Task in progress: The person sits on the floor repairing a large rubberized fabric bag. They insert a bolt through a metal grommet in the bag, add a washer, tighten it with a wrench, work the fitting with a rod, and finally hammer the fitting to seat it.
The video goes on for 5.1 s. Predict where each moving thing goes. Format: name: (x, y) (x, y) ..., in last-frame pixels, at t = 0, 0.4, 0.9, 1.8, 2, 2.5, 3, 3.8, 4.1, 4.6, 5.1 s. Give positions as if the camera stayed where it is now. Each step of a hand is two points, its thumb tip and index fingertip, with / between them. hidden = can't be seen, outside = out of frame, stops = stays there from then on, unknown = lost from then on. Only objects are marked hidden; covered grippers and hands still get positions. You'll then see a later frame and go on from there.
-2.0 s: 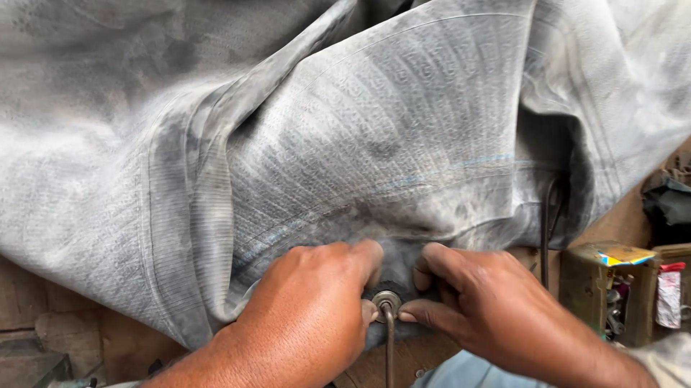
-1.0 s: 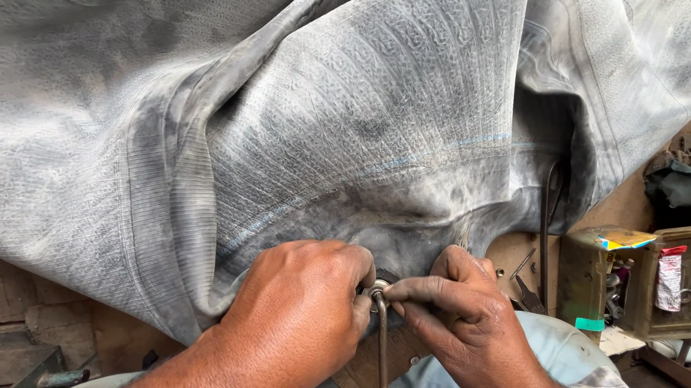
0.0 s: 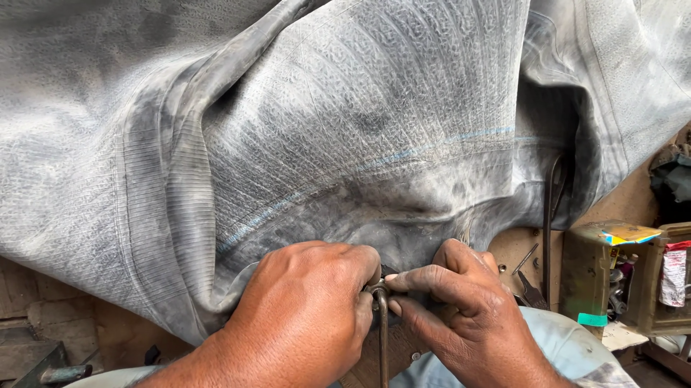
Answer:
large grey rubber inner tube: (335, 129) (333, 124) (321, 129) (269, 163) (256, 164) (247, 170) (259, 170) (351, 175) (375, 168) (385, 153) (375, 165)
left hand: (365, 300)/(359, 289) (362, 284)/(360, 273) (354, 293)/(350, 275) (373, 306)/(352, 283) (364, 294)/(348, 274) (377, 311)/(348, 273) (353, 299)/(341, 279) (346, 301)/(338, 286) (363, 297)/(359, 280) (370, 306)/(345, 296) (349, 290)/(340, 269)
right hand: (398, 313)/(396, 286) (397, 302)/(399, 278) (386, 300)/(419, 264) (394, 308)/(430, 273) (391, 308)/(424, 278) (390, 300)/(423, 271) (378, 312)/(424, 293) (391, 327)/(429, 295) (392, 312)/(419, 272) (395, 301)/(416, 269) (391, 311)/(414, 281)

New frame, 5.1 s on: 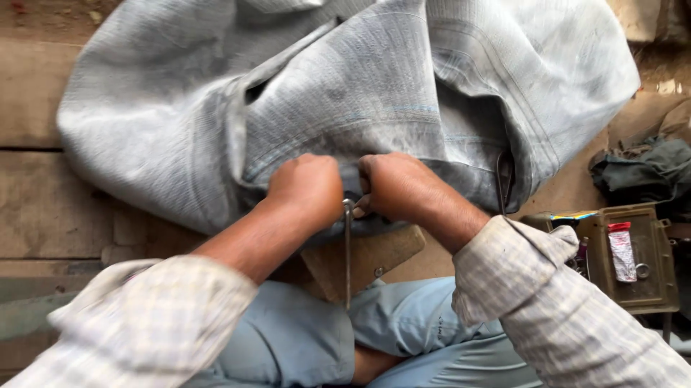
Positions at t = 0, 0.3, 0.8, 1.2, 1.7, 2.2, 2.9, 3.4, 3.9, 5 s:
large grey rubber inner tube: (335, 108) (321, 107) (301, 108) (302, 107) (289, 122) (277, 128) (296, 108) (330, 99) (356, 105) (361, 110)
left hand: (328, 202)/(323, 192) (330, 202)/(320, 192) (330, 206)/(325, 196) (330, 214)/(321, 197) (349, 216)/(334, 192) (348, 228)/(330, 200) (336, 202)/(327, 193) (337, 204)/(344, 200) (347, 211)/(348, 198) (319, 206)/(322, 183)
right hand: (356, 213)/(371, 194) (354, 213)/(372, 195) (349, 217)/(369, 197) (350, 220)/(374, 201) (355, 214)/(366, 195) (353, 221)/(361, 201) (355, 216)/(375, 196) (360, 209)/(379, 187) (366, 205)/(379, 187) (616, 336)/(615, 335)

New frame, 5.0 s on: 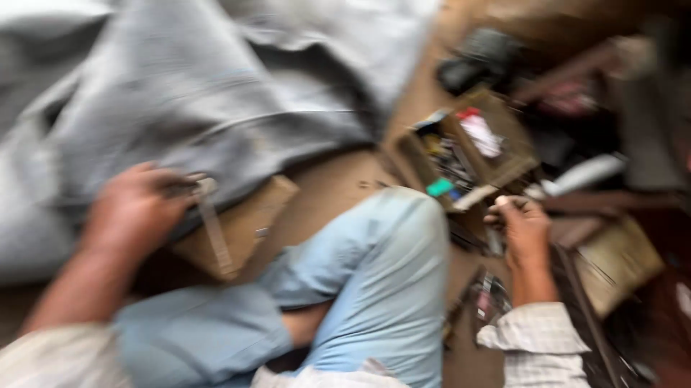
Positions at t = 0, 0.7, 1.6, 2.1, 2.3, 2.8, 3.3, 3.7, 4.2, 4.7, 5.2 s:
large grey rubber inner tube: (184, 97) (262, 83) (174, 103) (139, 108) (132, 110) (120, 108) (118, 107) (125, 109) (124, 119) stops
iron rod with looped end: (391, 172) (391, 172) (380, 150) (359, 107) (314, 93) (281, 89) (287, 91) (298, 89) (284, 98) (317, 103) (288, 97)
left hand: (189, 201)/(185, 179) (197, 191)/(195, 177) (204, 203)/(200, 187) (200, 202)/(196, 189) (199, 200)/(195, 189) (194, 202)/(193, 188) stops
right hand: (503, 200)/(504, 199) (460, 204)/(458, 205) (424, 89)/(428, 101) (259, 96)/(235, 128) (162, 65)/(174, 122) (157, 51)/(166, 107) (162, 68)/(176, 120) (178, 68)/(193, 118) (164, 78)/(178, 117) (174, 76)/(187, 114) (215, 79)/(214, 123)

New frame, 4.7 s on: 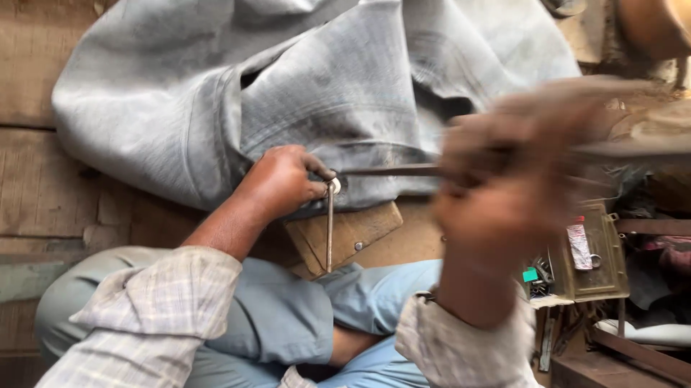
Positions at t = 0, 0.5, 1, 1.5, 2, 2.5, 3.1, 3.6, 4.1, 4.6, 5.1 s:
large grey rubber inner tube: (313, 97) (314, 94) (326, 92) (308, 92) (308, 92) (302, 91) (307, 77) (312, 82) (315, 87) (307, 93) (298, 90)
iron rod with looped end: (507, 164) (475, 145) (504, 141) (482, 125) (441, 133) (451, 157) (446, 113) (443, 116) (430, 122) (414, 121) (421, 114)
left hand: (327, 194)/(329, 177) (328, 192)/(329, 176) (329, 195)/(329, 176) (325, 192)/(326, 175) (331, 185)/(320, 165) (330, 208)/(328, 181) (320, 198)/(326, 170) (336, 172)/(341, 162) (345, 175)/(342, 166) (337, 175)/(325, 154) (341, 174)/(323, 156)
right hand: (487, 114)/(448, 139) (513, 129)/(466, 156) (504, 107)/(461, 140) (501, 92)/(446, 130) (512, 89)/(467, 114) (546, 124)/(503, 162) (525, 85)/(479, 102) (511, 116)/(467, 117) (511, 131)/(475, 121) (475, 103)/(426, 114) (497, 56)/(455, 83)

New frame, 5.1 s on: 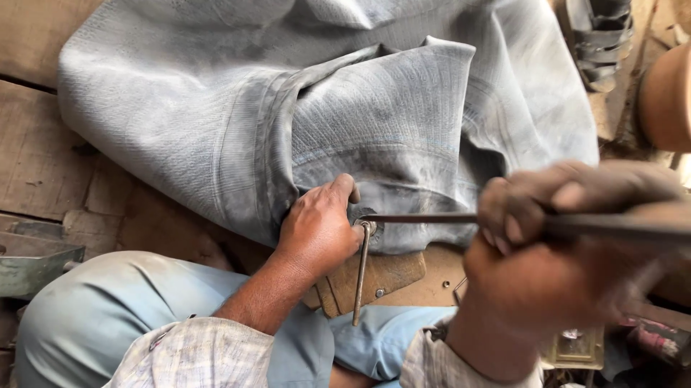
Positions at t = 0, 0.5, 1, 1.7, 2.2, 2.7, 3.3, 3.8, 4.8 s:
large grey rubber inner tube: (335, 124) (323, 124) (321, 125) (337, 119) (327, 116) (323, 118) (325, 113) (337, 103) (339, 105)
iron rod with looped end: (524, 221) (498, 203) (498, 228) (459, 344) (449, 248) (453, 233) (422, 219) (420, 216) (399, 216)
left hand: (368, 229)/(351, 204) (353, 223)/(350, 214) (356, 213)/(355, 212) (345, 210)/(353, 190) (342, 229)/(355, 205) (342, 227)/(351, 203) (356, 226)/(366, 192) (350, 226)/(347, 185) (353, 222)/(363, 197)
right hand: (671, 200)/(579, 199) (635, 232)/(538, 203) (651, 237)/(607, 253) (388, 345)/(409, 340) (391, 226)/(406, 222) (390, 209)/(414, 220) (418, 234)/(427, 213) (409, 219)/(417, 213) (387, 226)/(384, 205)

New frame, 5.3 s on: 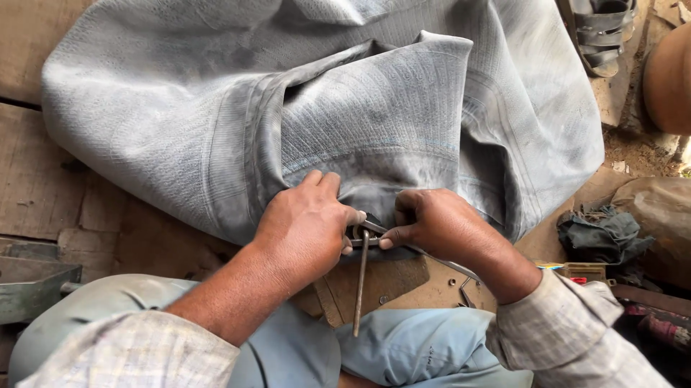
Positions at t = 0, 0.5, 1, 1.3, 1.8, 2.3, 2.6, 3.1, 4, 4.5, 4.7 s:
iron rod with looped end: (389, 235) (384, 239) (387, 237) (390, 240) (413, 256) (400, 257) (385, 249) (407, 251) (385, 239) (403, 251) (405, 263)
left hand: (349, 246)/(357, 218) (343, 254)/(347, 205) (359, 185)/(361, 151) (368, 180)/(363, 126) (362, 179)/(359, 125) (350, 184)/(350, 126) (358, 184)/(359, 122) (355, 171)/(353, 103) (362, 166)/(353, 98) (369, 158)/(336, 91) (369, 168)/(334, 98)
right hand: (385, 244)/(411, 227) (383, 257)/(410, 231) (380, 250)/(406, 228) (377, 248)/(407, 226) (377, 244)/(409, 234) (359, 247)/(393, 228) (357, 254)/(384, 234) (421, 274)/(432, 269) (420, 262)/(436, 261) (434, 273)/(439, 281) (440, 280)/(449, 292)

